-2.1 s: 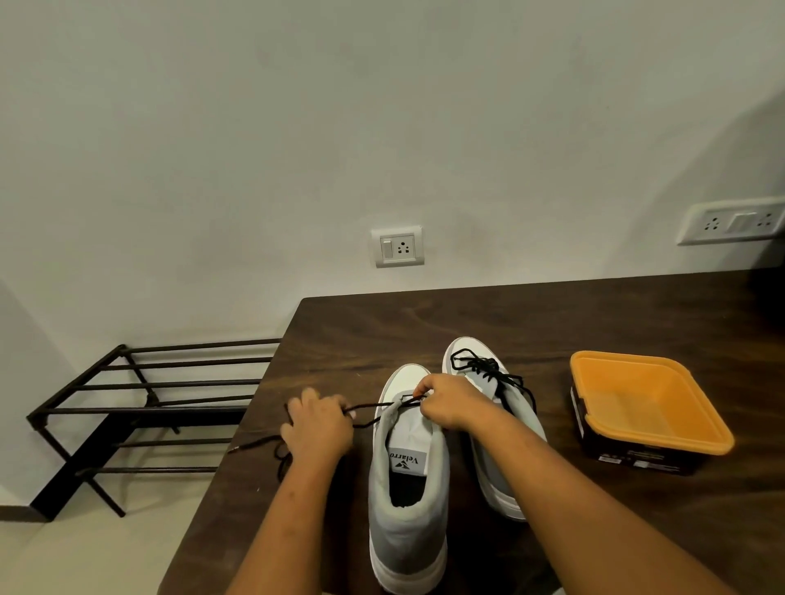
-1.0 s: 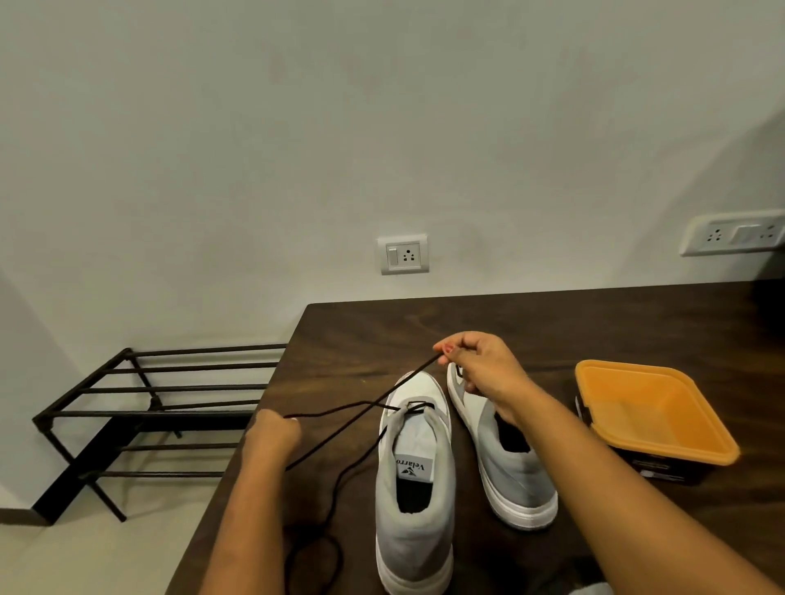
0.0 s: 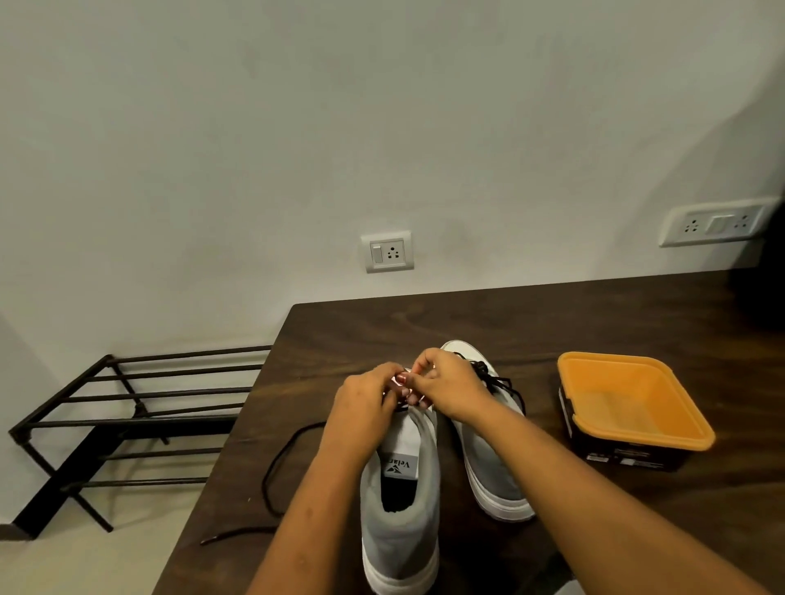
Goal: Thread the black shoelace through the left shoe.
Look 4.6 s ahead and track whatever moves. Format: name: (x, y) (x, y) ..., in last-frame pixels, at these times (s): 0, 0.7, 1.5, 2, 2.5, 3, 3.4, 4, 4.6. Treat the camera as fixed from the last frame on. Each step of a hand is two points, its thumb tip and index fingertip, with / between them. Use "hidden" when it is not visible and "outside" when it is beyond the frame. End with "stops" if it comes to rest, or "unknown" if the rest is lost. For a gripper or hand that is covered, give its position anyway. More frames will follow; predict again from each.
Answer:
black shoelace: (294, 437) (307, 487) (309, 488) (311, 489) (309, 488) (322, 478) (404, 403) (422, 397) (397, 403)
left hand: (397, 384)/(407, 369) (398, 447)/(397, 441) (401, 399)/(404, 406) (408, 398)/(411, 400) (408, 393)/(412, 397) (395, 397)/(400, 385) (392, 401)/(372, 392) (380, 409)/(375, 393) (381, 409)/(371, 387)
right hand: (401, 374)/(411, 378) (439, 423)/(421, 422) (435, 421)/(422, 423) (441, 421)/(423, 422) (433, 408)/(413, 418) (448, 387)/(446, 380) (447, 328)/(437, 318) (463, 301)/(448, 306) (410, 388)/(429, 411)

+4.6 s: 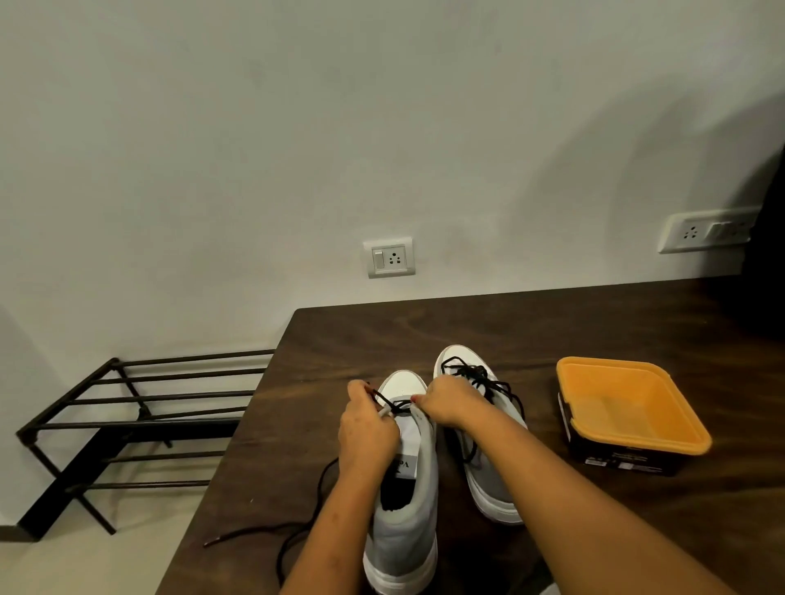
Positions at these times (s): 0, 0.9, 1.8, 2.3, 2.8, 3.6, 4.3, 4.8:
grey and white sneaker: (401, 482) (398, 483) (384, 471) (382, 468) (387, 471) (360, 457) (374, 469) (377, 474)
black shoelace: (397, 406) (401, 403) (401, 399) (402, 399) (404, 392) (414, 377) (412, 425) (402, 435)
left hand: (381, 412)/(371, 391) (368, 413)/(384, 416) (370, 395)/(377, 386) (355, 406)/(376, 382) (385, 410)/(390, 402) (460, 436)/(467, 445) (397, 395)/(393, 386) (380, 419)/(380, 409)
right hand: (410, 391)/(428, 414) (401, 409)/(420, 402) (436, 394)/(434, 396) (430, 397)/(431, 404) (457, 358)/(439, 322) (435, 300)/(421, 285) (440, 363)/(405, 344) (404, 369)/(402, 389)

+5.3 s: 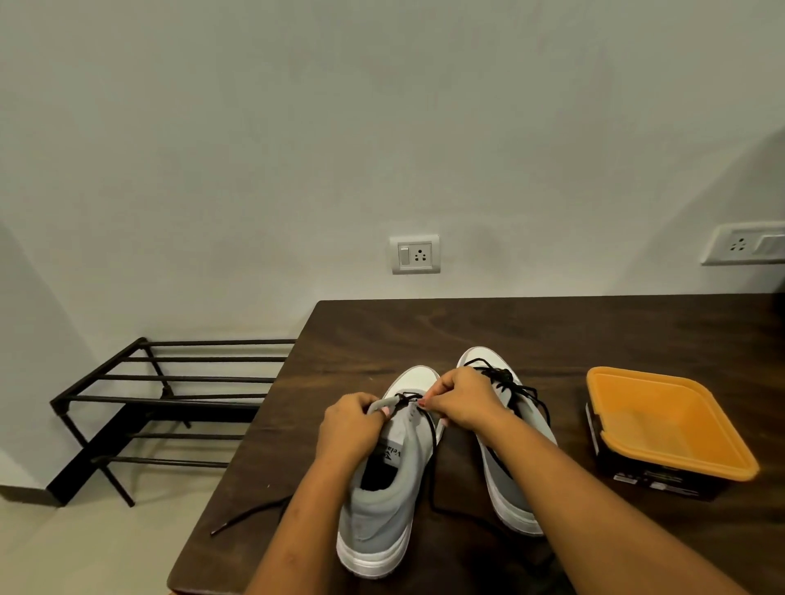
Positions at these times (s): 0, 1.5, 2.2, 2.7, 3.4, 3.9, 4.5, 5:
grey and white sneaker: (386, 472) (401, 476) (406, 474) (406, 475) (405, 474) (405, 474) (406, 475) (414, 473)
black shoelace: (429, 423) (371, 438) (376, 398) (381, 408) (407, 402) (348, 395) (406, 402) (356, 415)
left hand: (385, 404)/(388, 403) (385, 406)/(391, 407) (316, 370)/(318, 360) (373, 381)/(381, 392) (386, 406)/(391, 422) (282, 359)/(289, 365) (373, 426)/(382, 430) (357, 361)/(372, 352)
right hand: (424, 403)/(428, 408) (403, 399)/(405, 411) (400, 437)/(388, 402) (390, 437)/(387, 398) (401, 442)/(398, 387) (404, 433)/(406, 396) (408, 432)/(414, 380) (403, 389)/(406, 377)

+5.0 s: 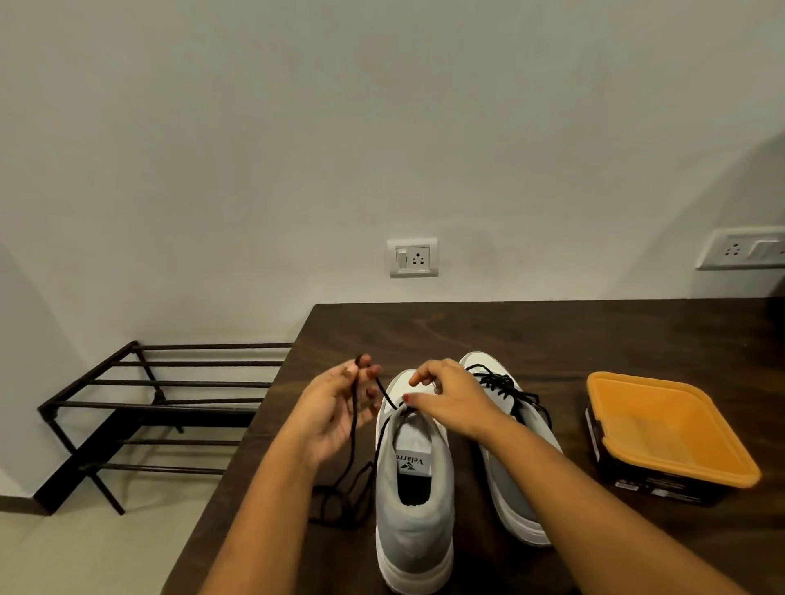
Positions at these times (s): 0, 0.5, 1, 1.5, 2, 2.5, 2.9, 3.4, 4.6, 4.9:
black shoelace: (356, 423) (366, 397) (378, 423) (416, 403) (310, 438) (310, 437) (311, 438) (310, 440) (457, 375) (467, 389)
left hand: (357, 367)/(372, 359) (314, 375)/(334, 368) (356, 375)/(345, 346) (408, 390)/(411, 395) (423, 394)/(420, 387) (424, 396)/(423, 394) (422, 395)/(424, 395) (427, 396)/(428, 398) (400, 406)/(383, 386) (399, 409)/(395, 405)
right hand: (404, 396)/(406, 383) (419, 346)/(426, 373) (412, 372)/(401, 373) (419, 427)/(427, 426) (455, 426)/(434, 425) (453, 430)/(439, 428) (438, 430)/(431, 420) (446, 418)/(437, 420) (515, 296)/(502, 301) (543, 285)/(527, 298)

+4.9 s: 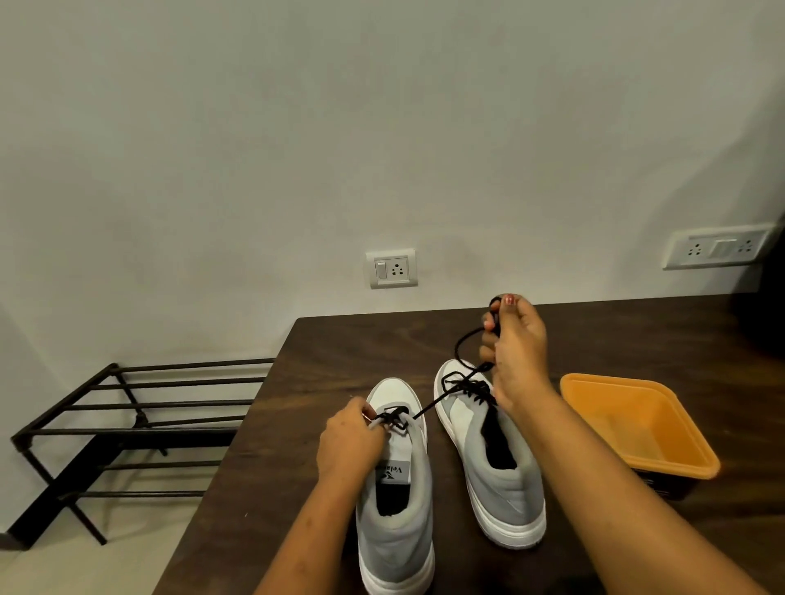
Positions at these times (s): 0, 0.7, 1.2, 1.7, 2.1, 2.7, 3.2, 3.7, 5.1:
black shoelace: (439, 397) (400, 416) (429, 431) (419, 426) (399, 418) (373, 441) (343, 490) (351, 421) (346, 445)
left hand: (378, 420)/(373, 416) (365, 417)/(377, 424) (423, 422)/(409, 443) (412, 444)/(398, 454) (408, 445)/(402, 441) (365, 433)/(371, 438) (361, 428)/(373, 428) (278, 394)/(296, 386) (341, 405)/(342, 427)
right hand: (507, 293)/(492, 307) (428, 414)/(435, 428) (428, 395)/(439, 391) (422, 402)/(416, 416) (417, 423)/(409, 424) (390, 425)/(383, 426) (380, 428)/(372, 416) (384, 435)/(369, 427) (395, 441)/(375, 420)

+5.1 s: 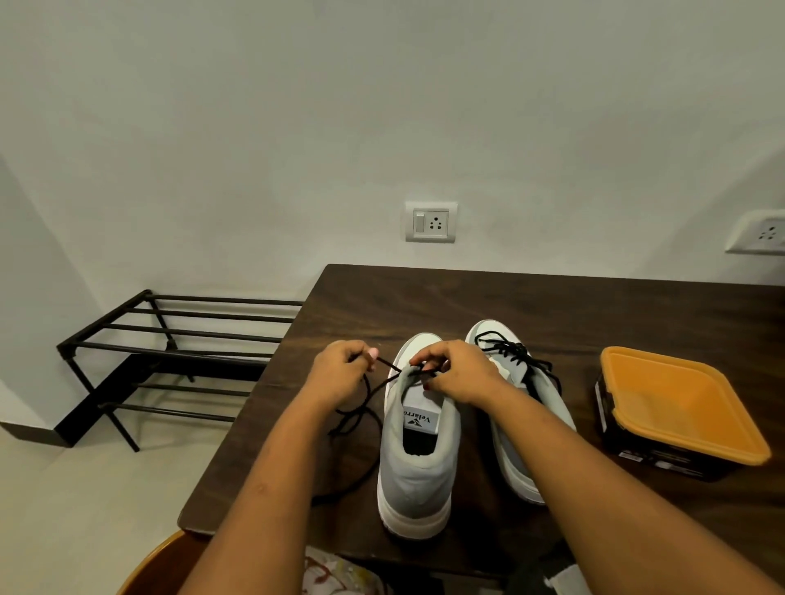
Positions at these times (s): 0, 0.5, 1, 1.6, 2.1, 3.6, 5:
black shoelace: (378, 388) (365, 418) (363, 382) (367, 375) (433, 365) (344, 399) (437, 367)
left hand: (375, 348)/(375, 369) (390, 416)/(384, 428) (350, 327)/(365, 303) (292, 371)/(312, 373) (440, 334)/(448, 326) (440, 366)/(441, 361) (414, 367)/(410, 354)
right hand: (425, 390)/(408, 367) (428, 386)/(403, 365) (384, 369)/(367, 361) (463, 300)/(459, 324) (437, 332)/(442, 354) (451, 375)/(443, 380) (465, 330)/(459, 347)

